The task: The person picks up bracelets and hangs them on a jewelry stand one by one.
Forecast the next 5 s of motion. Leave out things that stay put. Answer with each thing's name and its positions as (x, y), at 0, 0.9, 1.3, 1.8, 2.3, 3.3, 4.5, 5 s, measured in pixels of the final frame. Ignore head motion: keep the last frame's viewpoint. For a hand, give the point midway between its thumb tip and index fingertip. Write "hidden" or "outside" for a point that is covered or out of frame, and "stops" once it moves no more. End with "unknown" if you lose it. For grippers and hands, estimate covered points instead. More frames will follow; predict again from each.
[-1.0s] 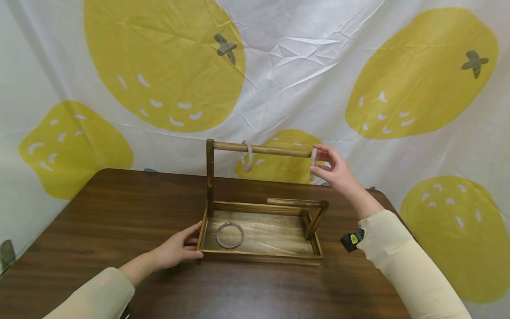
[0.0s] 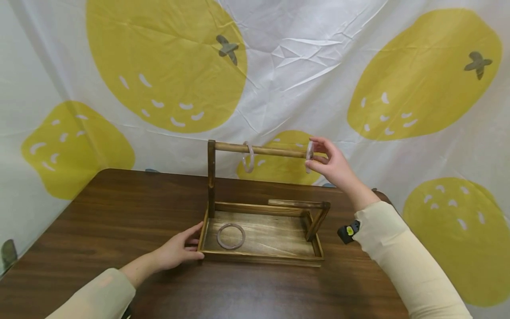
pale translucent bangle bracelet: (309, 157) (301, 150) (296, 149) (291, 150) (283, 151) (266, 155) (268, 159) (267, 159)
right hand: (307, 151) (298, 146) (293, 147) (287, 148) (280, 149) (267, 152) (266, 157) (265, 156)

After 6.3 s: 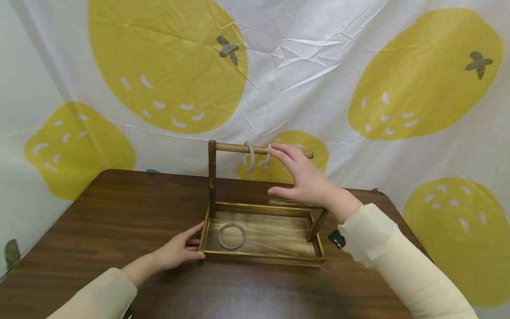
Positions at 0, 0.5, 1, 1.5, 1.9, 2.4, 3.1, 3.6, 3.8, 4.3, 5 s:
right hand: (269, 169) (265, 181) (256, 196) (248, 207) (240, 217) (235, 223) (235, 225) (232, 228) (230, 229) (229, 230) (228, 235)

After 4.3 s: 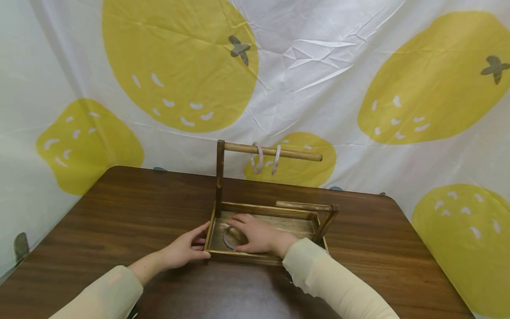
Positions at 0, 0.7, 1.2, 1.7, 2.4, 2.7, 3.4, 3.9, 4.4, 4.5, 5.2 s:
pale lilac translucent bangle bracelet: (237, 237) (237, 237) (236, 236) (235, 235) (236, 235) (237, 234) (244, 230) (256, 222) (271, 216) (273, 214) (297, 198)
right hand: (234, 230) (233, 235) (234, 229) (233, 229) (233, 229) (234, 229) (241, 225) (254, 219) (268, 212) (271, 209) (295, 194)

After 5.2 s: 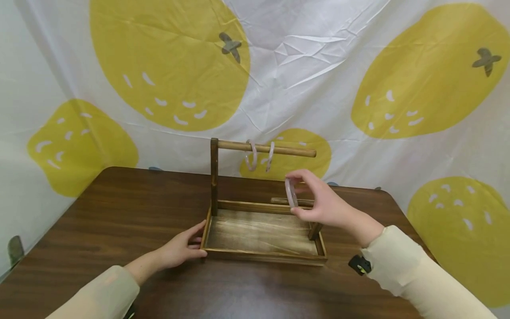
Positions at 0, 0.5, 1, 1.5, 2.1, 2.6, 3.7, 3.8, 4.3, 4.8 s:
pale lilac translucent bangle bracelet: (291, 194) (309, 184) (318, 178) (322, 173) (323, 168) (321, 162) (312, 154) (311, 154) (305, 151) (301, 150)
right hand: (289, 191) (307, 180) (315, 175) (320, 169) (319, 162) (318, 157) (310, 150) (309, 149) (303, 147) (299, 147)

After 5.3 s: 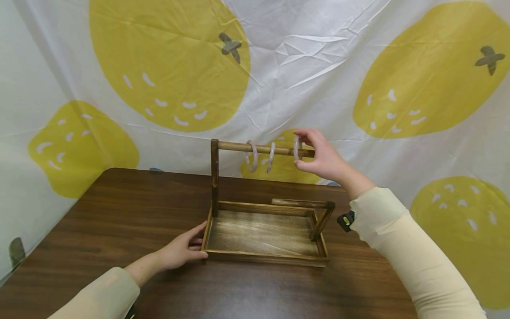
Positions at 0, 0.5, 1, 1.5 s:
pale lilac translucent bangle bracelet: (297, 152) (291, 154) (288, 156) (286, 159)
right hand: (296, 148) (290, 150) (286, 154) (284, 156)

